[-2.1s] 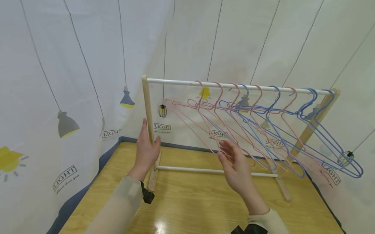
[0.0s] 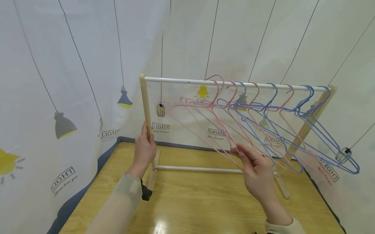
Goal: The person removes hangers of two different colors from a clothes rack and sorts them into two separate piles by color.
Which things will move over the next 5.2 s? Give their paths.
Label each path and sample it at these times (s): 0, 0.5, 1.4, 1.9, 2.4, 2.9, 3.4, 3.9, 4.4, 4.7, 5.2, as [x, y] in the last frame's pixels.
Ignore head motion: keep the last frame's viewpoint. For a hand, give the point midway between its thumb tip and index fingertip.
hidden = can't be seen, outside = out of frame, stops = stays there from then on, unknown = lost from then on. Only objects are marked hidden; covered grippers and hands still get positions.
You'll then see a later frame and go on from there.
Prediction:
pink wire hanger: [208, 127] [209, 141] [218, 177] [212, 202] [201, 216] [194, 221] stops
right hand: [235, 146] [244, 160] [257, 189] [252, 206] [241, 214] [233, 218] [230, 218] [229, 219] [242, 186] [246, 173] [239, 161]

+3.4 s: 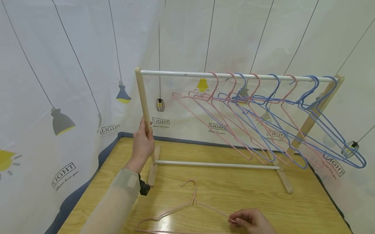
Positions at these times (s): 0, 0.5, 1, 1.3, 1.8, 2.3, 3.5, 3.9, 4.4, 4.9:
pink wire hanger: [211, 118] [211, 118] [211, 118] [211, 118] [211, 118] [211, 118] [217, 117] [221, 129] [222, 153] [211, 174]
right hand: [230, 214] [230, 215] [243, 182] [246, 169] [239, 157] [236, 147] [253, 141] [261, 153] [263, 173] [258, 187]

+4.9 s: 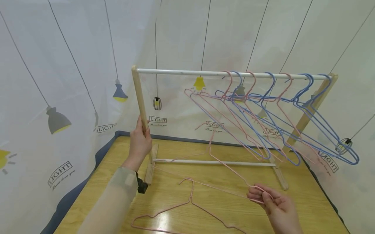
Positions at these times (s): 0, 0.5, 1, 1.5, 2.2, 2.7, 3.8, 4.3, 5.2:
pink wire hanger: [208, 172] [201, 193] [194, 206] [191, 211] [190, 215] stops
right hand: [254, 183] [246, 198] [239, 208] [237, 210] [234, 210] [234, 211] [254, 151] [247, 142] [260, 137]

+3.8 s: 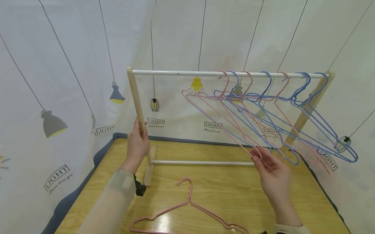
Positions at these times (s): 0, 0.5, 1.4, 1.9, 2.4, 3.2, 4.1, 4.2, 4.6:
pink wire hanger: [221, 117] [219, 115] [222, 114] [225, 130] [217, 160] [195, 204] [189, 215] stops
right hand: [252, 151] [245, 142] [258, 137] [266, 151] [260, 176] [242, 206] [232, 216] stops

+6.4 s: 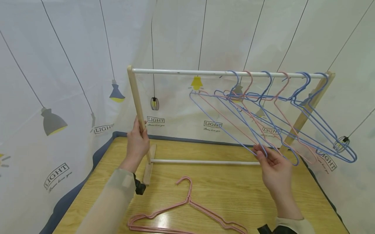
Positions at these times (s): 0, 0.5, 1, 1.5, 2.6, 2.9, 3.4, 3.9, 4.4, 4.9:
blue wire hanger: [229, 117] [230, 119] [238, 115] [236, 137] [252, 190] [256, 199] [257, 205] [256, 208] stops
right hand: [254, 147] [266, 140] [276, 136] [279, 154] [296, 196] [296, 205] [301, 214] unknown

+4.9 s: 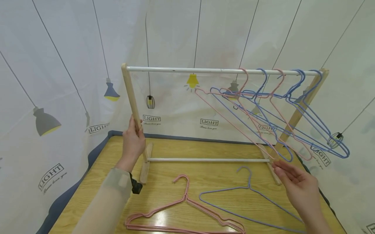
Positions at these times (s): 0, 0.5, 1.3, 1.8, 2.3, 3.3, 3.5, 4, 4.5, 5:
pink wire hanger: [237, 116] [236, 114] [238, 114] [235, 123] [219, 152] [195, 198] [191, 204] [187, 210] [185, 213] [185, 213]
right hand: [272, 163] [263, 144] [269, 136] [275, 144] [264, 165] [239, 197] [235, 200] [231, 207] [228, 209] [235, 199]

